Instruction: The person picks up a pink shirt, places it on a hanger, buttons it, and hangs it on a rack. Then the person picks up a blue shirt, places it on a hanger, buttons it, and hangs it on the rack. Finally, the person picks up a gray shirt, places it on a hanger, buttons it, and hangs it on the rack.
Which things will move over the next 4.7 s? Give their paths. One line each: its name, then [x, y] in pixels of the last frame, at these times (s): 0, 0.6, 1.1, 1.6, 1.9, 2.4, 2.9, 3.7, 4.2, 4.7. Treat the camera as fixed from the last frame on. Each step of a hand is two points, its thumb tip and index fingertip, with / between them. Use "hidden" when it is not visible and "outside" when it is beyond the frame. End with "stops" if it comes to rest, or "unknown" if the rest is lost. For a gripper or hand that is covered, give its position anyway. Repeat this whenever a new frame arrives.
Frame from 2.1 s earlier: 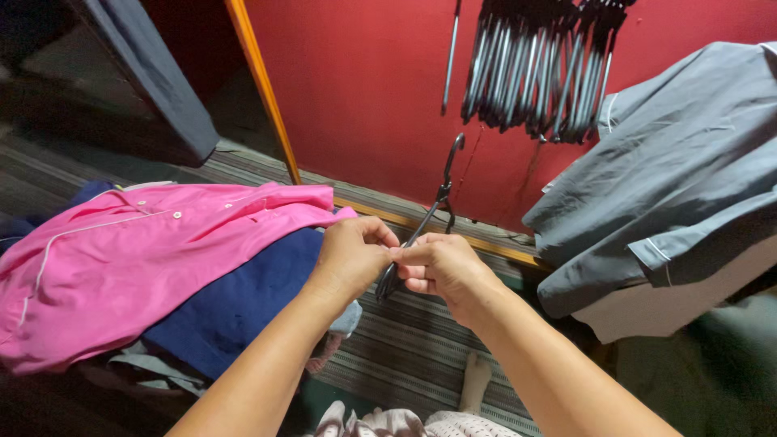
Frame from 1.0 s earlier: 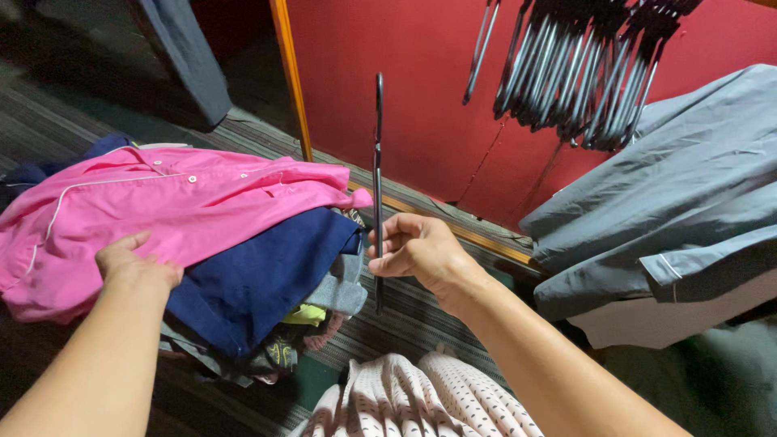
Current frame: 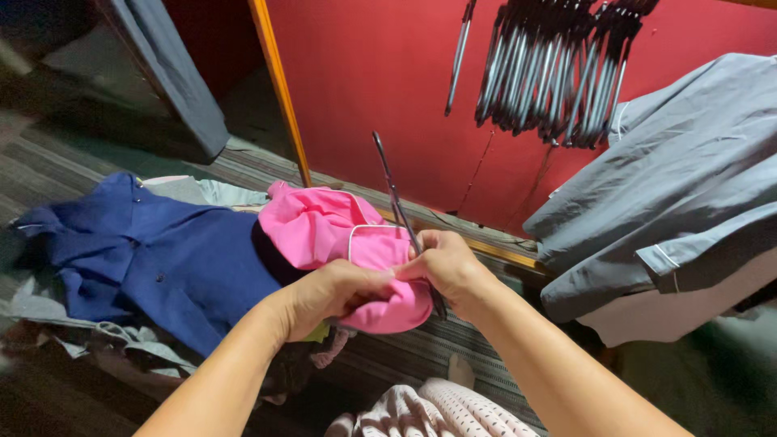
pink button-up shirt: [350, 249] [484, 302] [562, 287] [723, 282] [685, 290] [725, 312] [741, 286] [495, 228] [566, 234] outside
black plastic hanger: [406, 225] [512, 222] [628, 292] [637, 249] [632, 233] [636, 223] [642, 236] [670, 247] [641, 212] [664, 244]
left hand: [386, 280]/[396, 298] [358, 228]/[360, 223] [476, 192]/[491, 177] [608, 234]/[649, 218] [574, 242]/[581, 176] [605, 271]/[602, 252] [684, 190]/[680, 197] [482, 98]/[483, 109] [554, 138]/[548, 150] [659, 174]/[670, 180]
right hand: [395, 271]/[408, 257] [529, 310]/[555, 290] [606, 320]/[627, 326] [593, 272]/[607, 262] [603, 266]/[609, 260] [607, 265]/[624, 260] [600, 266]/[620, 266] [747, 261]/[689, 288] [748, 247]/[679, 278] [702, 341]/[639, 290]

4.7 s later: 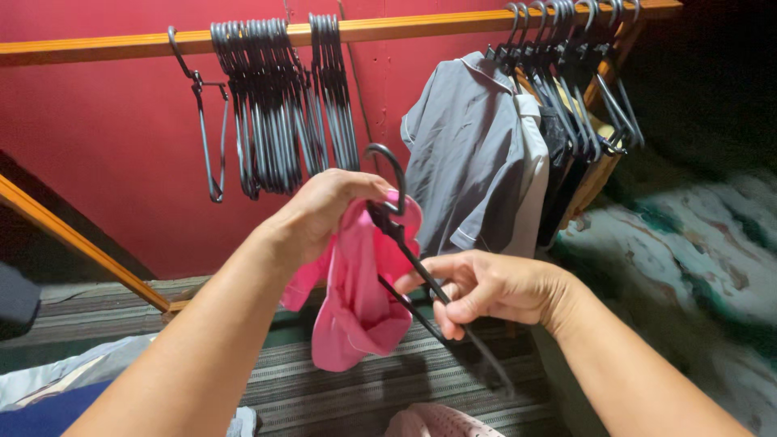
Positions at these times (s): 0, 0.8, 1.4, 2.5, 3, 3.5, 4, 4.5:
pink button-up shirt: [358, 279] [372, 242] [357, 279] [375, 274] [390, 219] [369, 232] [351, 236] [348, 227]
black plastic hanger: [404, 249] [419, 253] [412, 199] [427, 181] [443, 166] [437, 155] [394, 160] [385, 147]
left hand: [386, 192]/[397, 193] [364, 283]/[363, 270] [274, 245]/[278, 238] [334, 212]/[312, 196] [338, 175]/[339, 158] [280, 212]/[269, 206] [336, 202]/[331, 188] [323, 178]/[321, 166]
right hand: [451, 317]/[407, 292] [391, 319]/[400, 296] [356, 215]/[361, 217] [356, 183]/[352, 188] [391, 185]/[388, 185] [383, 157]/[377, 165] [347, 178]/[355, 205] [427, 172]/[436, 166]

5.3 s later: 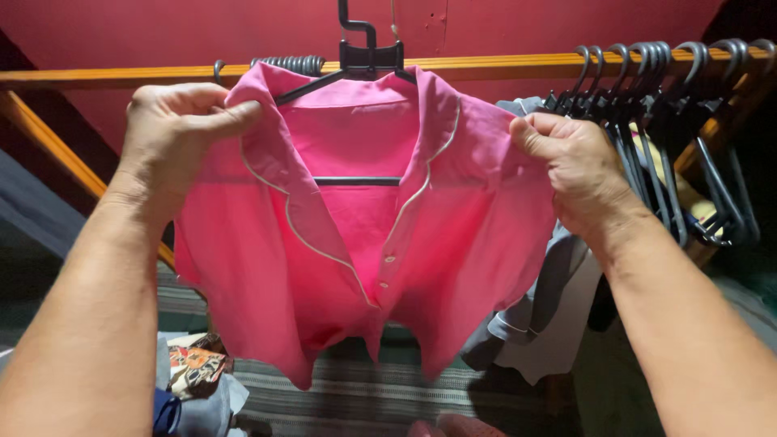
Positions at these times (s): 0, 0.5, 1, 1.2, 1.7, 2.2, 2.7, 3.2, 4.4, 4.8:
pink button-up shirt: [364, 225] [377, 163] [378, 152] [385, 152] [391, 159] [391, 157] [388, 160] [393, 152] [376, 139] [376, 136]
black plastic hanger: [368, 85] [386, 9] [406, 20] [410, 30] [404, 51] [400, 48] [398, 52] [398, 40] stops
left hand: [255, 113]/[253, 112] [267, 30]/[271, 41] [310, 21]/[299, 40] [320, 12]/[309, 29] [323, 28]/[313, 53] [334, 50]/[314, 35] [336, 55]/[313, 37] [387, 112]/[364, 106] [405, 161]/[402, 159] [405, 160]/[405, 155]
right hand: [520, 124]/[507, 141] [528, 73]/[558, 29] [519, 66]/[535, 58] [518, 51]/[534, 50] [520, 46]/[528, 56] [514, 41]/[520, 54] [499, 72]/[545, 36] [462, 134]/[468, 125] [413, 161]/[417, 164] [414, 161]/[419, 163]

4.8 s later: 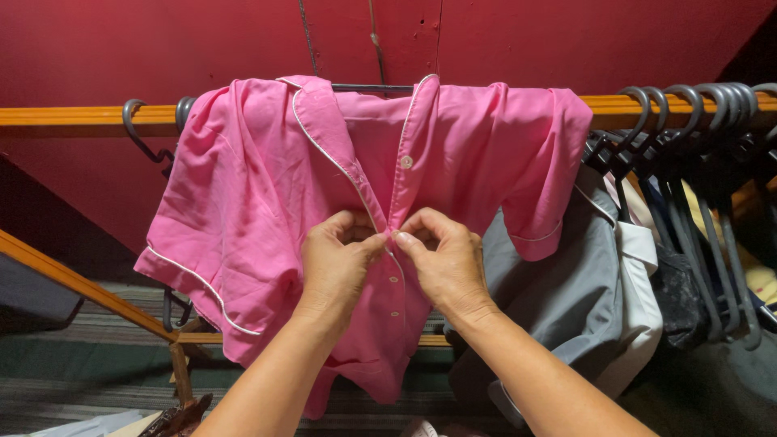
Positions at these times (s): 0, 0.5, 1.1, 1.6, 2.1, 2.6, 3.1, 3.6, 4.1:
pink button-up shirt: [346, 209] [345, 207] [346, 202] [344, 203] [345, 204] [343, 201] [343, 201] [362, 241] [361, 242]
left hand: [386, 234]/[385, 225] [387, 234]/[389, 223] [391, 230]/[388, 224] [388, 226]/[390, 225] [385, 229]/[391, 227] [383, 231]/[387, 225] [383, 230]/[390, 223] [362, 162]/[364, 180] [365, 164]/[363, 173]
right hand: [398, 235]/[404, 235] [398, 236]/[396, 231] [396, 239]/[394, 231] [397, 233]/[395, 231] [397, 233]/[395, 239] [394, 228]/[394, 240] [390, 244]/[396, 245] [421, 201]/[423, 200] [403, 164]/[412, 158]

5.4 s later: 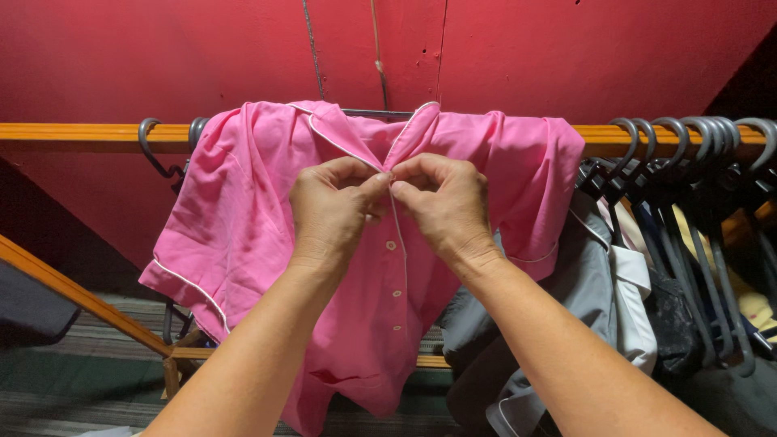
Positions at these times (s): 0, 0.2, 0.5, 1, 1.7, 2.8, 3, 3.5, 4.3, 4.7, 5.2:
pink button-up shirt: [364, 252] [364, 252] [368, 253] [367, 252] [363, 249] [364, 233] [352, 236] [320, 294] outside outside outside
black plastic hanger: [376, 114] [376, 114] [376, 114] [376, 114] [376, 114] [391, 33] [384, 44] [349, 127] [314, 409] outside [138, 397]
left hand: [386, 176]/[384, 183] [391, 168]/[380, 178] [395, 173]/[379, 181] [379, 176]/[378, 179] [340, 137]/[335, 118] [383, 170]/[368, 103] [371, 180]/[358, 107] [264, 191]/[193, 163] [228, 430]/[224, 425] outside/[214, 425] [118, 430]/[112, 407]
right hand: [395, 183]/[393, 177] [391, 198]/[387, 180] [392, 189]/[390, 179] [390, 186]/[392, 183] [443, 126]/[449, 123] [509, 76]/[520, 82] [520, 78]/[527, 87] [525, 168]/[526, 174] [482, 389]/[491, 392] outside/[444, 418] [476, 429]/[474, 406]

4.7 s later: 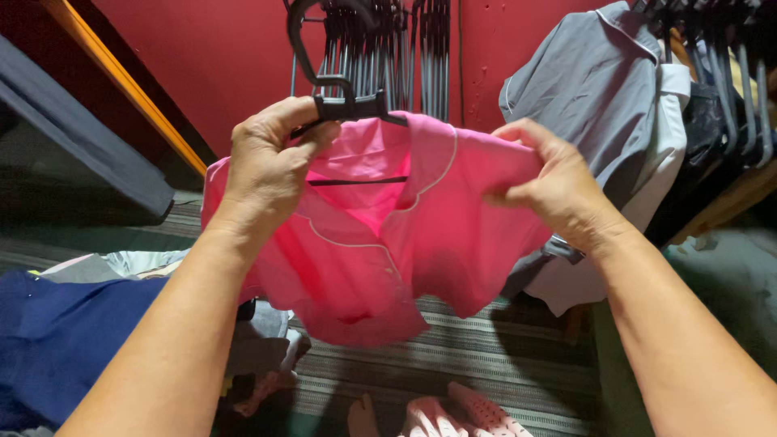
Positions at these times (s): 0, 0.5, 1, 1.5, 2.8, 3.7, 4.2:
pink button-up shirt: [382, 231] [367, 215] [352, 196] [365, 197] [379, 198] [406, 192] [397, 195]
black plastic hanger: [352, 119] [286, 117] [315, 117] [322, 102] [379, 101] [478, 63] [431, 82]
left hand: [339, 132]/[341, 115] [273, 134]/[272, 111] [298, 123]/[297, 98] [308, 97]/[306, 87] [364, 98]/[361, 82] [285, 135]/[293, 130] [283, 129]/[307, 92]
right hand: [494, 192]/[492, 157] [513, 198]/[514, 174] [477, 165]/[476, 158] [483, 170]/[489, 144] [438, 137]/[430, 108] [528, 93]/[527, 79] [485, 104]/[479, 89]

